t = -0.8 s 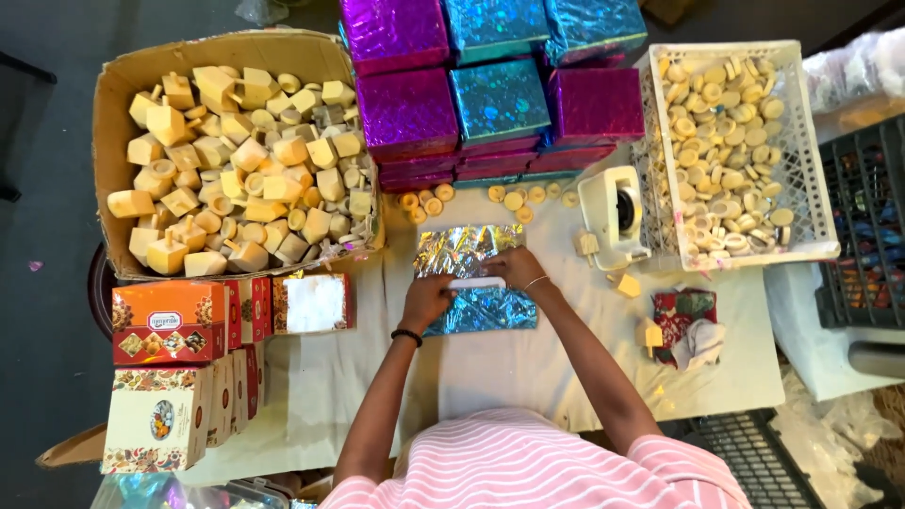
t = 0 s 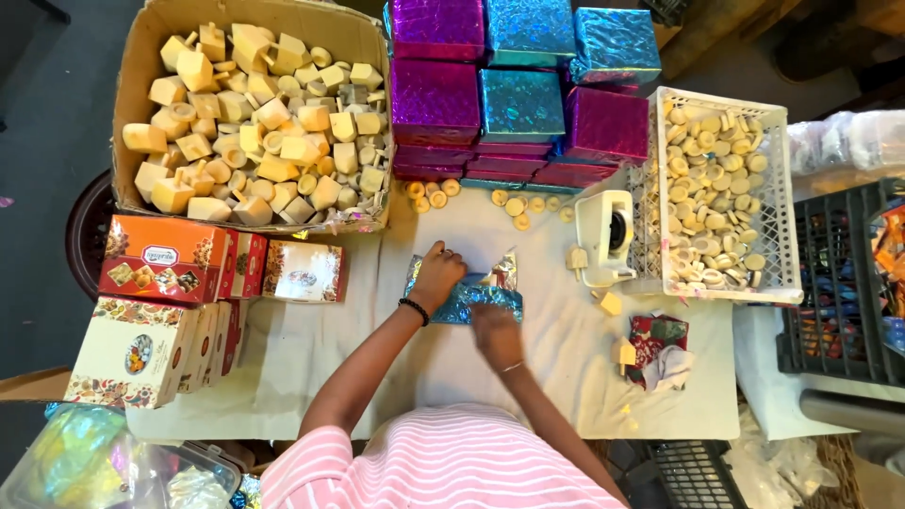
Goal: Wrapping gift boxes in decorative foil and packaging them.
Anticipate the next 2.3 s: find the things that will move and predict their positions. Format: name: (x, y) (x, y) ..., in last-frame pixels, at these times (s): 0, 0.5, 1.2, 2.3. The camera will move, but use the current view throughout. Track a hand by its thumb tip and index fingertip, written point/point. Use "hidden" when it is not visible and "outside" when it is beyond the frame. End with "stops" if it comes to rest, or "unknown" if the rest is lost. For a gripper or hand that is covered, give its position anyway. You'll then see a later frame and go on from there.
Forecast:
left hand: (454, 269)/(455, 273) (448, 293)/(447, 295) (448, 299)/(449, 302) (440, 310)/(454, 290)
right hand: (475, 320)/(470, 306) (431, 342)/(454, 297) (430, 344)/(450, 302) (487, 358)/(498, 301)

